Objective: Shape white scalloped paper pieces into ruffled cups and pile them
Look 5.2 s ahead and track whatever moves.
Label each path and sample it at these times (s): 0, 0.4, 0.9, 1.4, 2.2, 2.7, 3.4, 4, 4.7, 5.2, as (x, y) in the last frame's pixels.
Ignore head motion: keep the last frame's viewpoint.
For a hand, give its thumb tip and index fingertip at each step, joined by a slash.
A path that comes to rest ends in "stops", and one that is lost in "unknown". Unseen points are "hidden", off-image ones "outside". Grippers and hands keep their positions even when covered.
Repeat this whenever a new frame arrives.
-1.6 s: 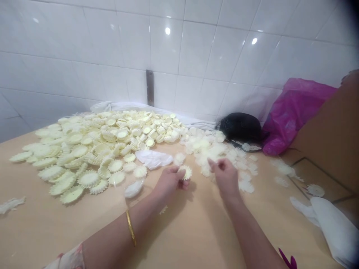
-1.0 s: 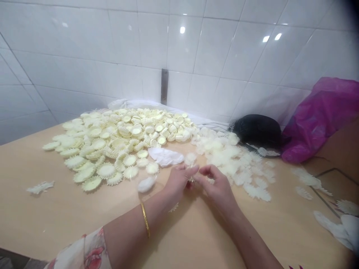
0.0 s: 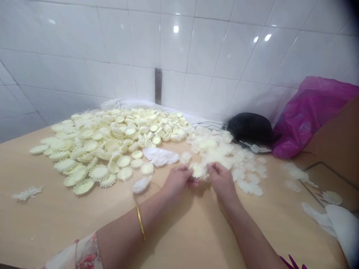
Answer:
small stack of scalloped paper cups: (197, 170) (192, 168) (191, 171) (195, 172) (191, 170) (190, 175) (192, 170) stops
left hand: (194, 171)/(197, 171) (192, 168)/(191, 168) (197, 169)/(189, 172) (197, 163)/(195, 171) (195, 166)/(193, 170) (195, 163)/(190, 172) (197, 173)/(189, 173) (195, 172)/(191, 171) (196, 166)/(191, 172) (197, 165)/(192, 173)
right hand: (207, 163)/(208, 172) (216, 159)/(215, 166) (200, 168)/(198, 171) (199, 170)/(199, 177) (202, 168)/(198, 170) (196, 174)/(195, 178) (194, 172)/(194, 174) (217, 159)/(216, 171) (200, 169)/(195, 172) (198, 171)/(195, 176)

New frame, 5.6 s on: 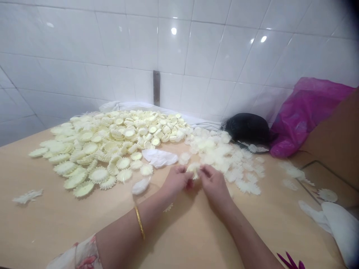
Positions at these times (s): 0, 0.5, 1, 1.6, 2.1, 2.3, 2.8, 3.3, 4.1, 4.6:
small stack of scalloped paper cups: (194, 170) (198, 174) (193, 176) (189, 178) (188, 179) (190, 176) (193, 177) (191, 174) (191, 172) (195, 178)
left hand: (197, 173)/(192, 177) (201, 176)/(195, 183) (195, 171)/(195, 169) (194, 172)/(190, 173) (195, 169)/(193, 173) (195, 164)/(194, 168) (195, 175)/(195, 171) (196, 173)/(190, 169) (192, 167)/(194, 171) (195, 169)/(197, 174)
right hand: (199, 170)/(198, 175) (215, 162)/(219, 171) (205, 164)/(218, 174) (199, 172)/(204, 177) (199, 168)/(198, 168) (213, 164)/(210, 164) (213, 171)/(210, 175) (194, 174)/(195, 174) (196, 175)/(198, 177) (196, 174)/(202, 180)

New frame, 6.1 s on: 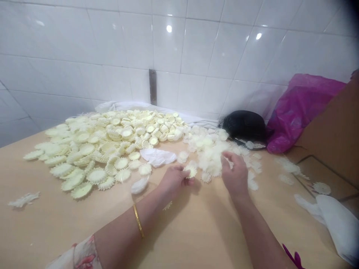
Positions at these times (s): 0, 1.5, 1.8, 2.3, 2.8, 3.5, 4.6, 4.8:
left hand: (192, 172)/(192, 171) (191, 163)/(191, 167) (194, 169)/(191, 169) (196, 172)/(191, 170) (191, 167)/(189, 169) (193, 168)/(187, 171) (197, 174)/(193, 172) (197, 173)/(191, 172)
right hand: (224, 158)/(222, 155) (199, 165)/(200, 173) (198, 168)/(199, 174) (193, 168)/(196, 176) (215, 157)/(216, 163) (194, 167)/(190, 174) (201, 162)/(197, 169) (192, 169)/(195, 173)

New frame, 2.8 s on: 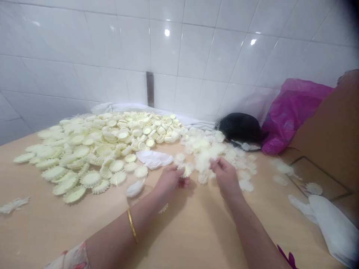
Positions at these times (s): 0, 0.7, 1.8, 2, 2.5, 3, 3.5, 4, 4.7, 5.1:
left hand: (188, 169)/(186, 171) (190, 170)/(183, 173) (194, 176)/(190, 174) (193, 175)/(187, 174) (191, 172)/(185, 171) (191, 169)/(185, 172) (189, 165)/(189, 175) (189, 168)/(190, 174) (192, 172)/(191, 176) (192, 175)/(190, 175)
right hand: (212, 159)/(212, 165) (190, 169)/(187, 176) (197, 164)/(193, 171) (189, 171)/(191, 175) (215, 157)/(217, 167) (192, 170)/(190, 175) (188, 175)/(190, 180) (191, 174)/(190, 179) stops

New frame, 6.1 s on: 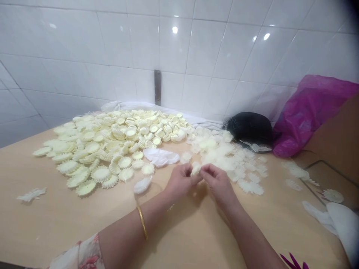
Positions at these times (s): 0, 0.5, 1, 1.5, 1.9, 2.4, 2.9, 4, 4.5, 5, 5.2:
small stack of scalloped paper cups: (195, 170) (193, 167) (192, 167) (192, 169) (190, 168) (194, 168) (188, 161) (192, 167) (192, 172) (194, 173) (197, 173)
left hand: (204, 177)/(192, 179) (199, 168)/(197, 169) (195, 167)/(192, 169) (196, 168)/(192, 171) (197, 171)/(190, 174) (202, 175)/(195, 177) (190, 163)/(187, 165) (199, 170)/(192, 176) (197, 166)/(193, 173) (198, 172)/(197, 176) (199, 167)/(199, 175)
right hand: (200, 170)/(202, 176) (204, 165)/(199, 172) (208, 165)/(211, 174) (220, 161)/(215, 162) (199, 168)/(198, 174) (198, 169)/(202, 177) (224, 158)/(225, 164) (200, 168)/(201, 166) (194, 174)/(195, 177) (198, 172)/(201, 177) (198, 173)/(204, 177)

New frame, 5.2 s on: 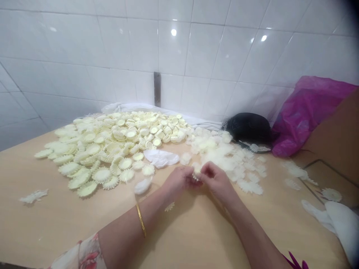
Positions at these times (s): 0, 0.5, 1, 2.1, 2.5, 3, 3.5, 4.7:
left hand: (199, 168)/(199, 175) (202, 174)/(196, 177) (202, 170)/(198, 174) (197, 168)/(195, 170) (202, 168)/(197, 171) (198, 169)/(190, 174) (196, 169)/(197, 171) (196, 169)/(191, 173)
right hand: (198, 173)/(204, 177) (201, 169)/(203, 177) (210, 163)/(211, 172) (201, 166)/(202, 174) (199, 169)/(200, 173) (202, 168)/(200, 170) (196, 171)/(198, 171) (204, 167)/(203, 170)

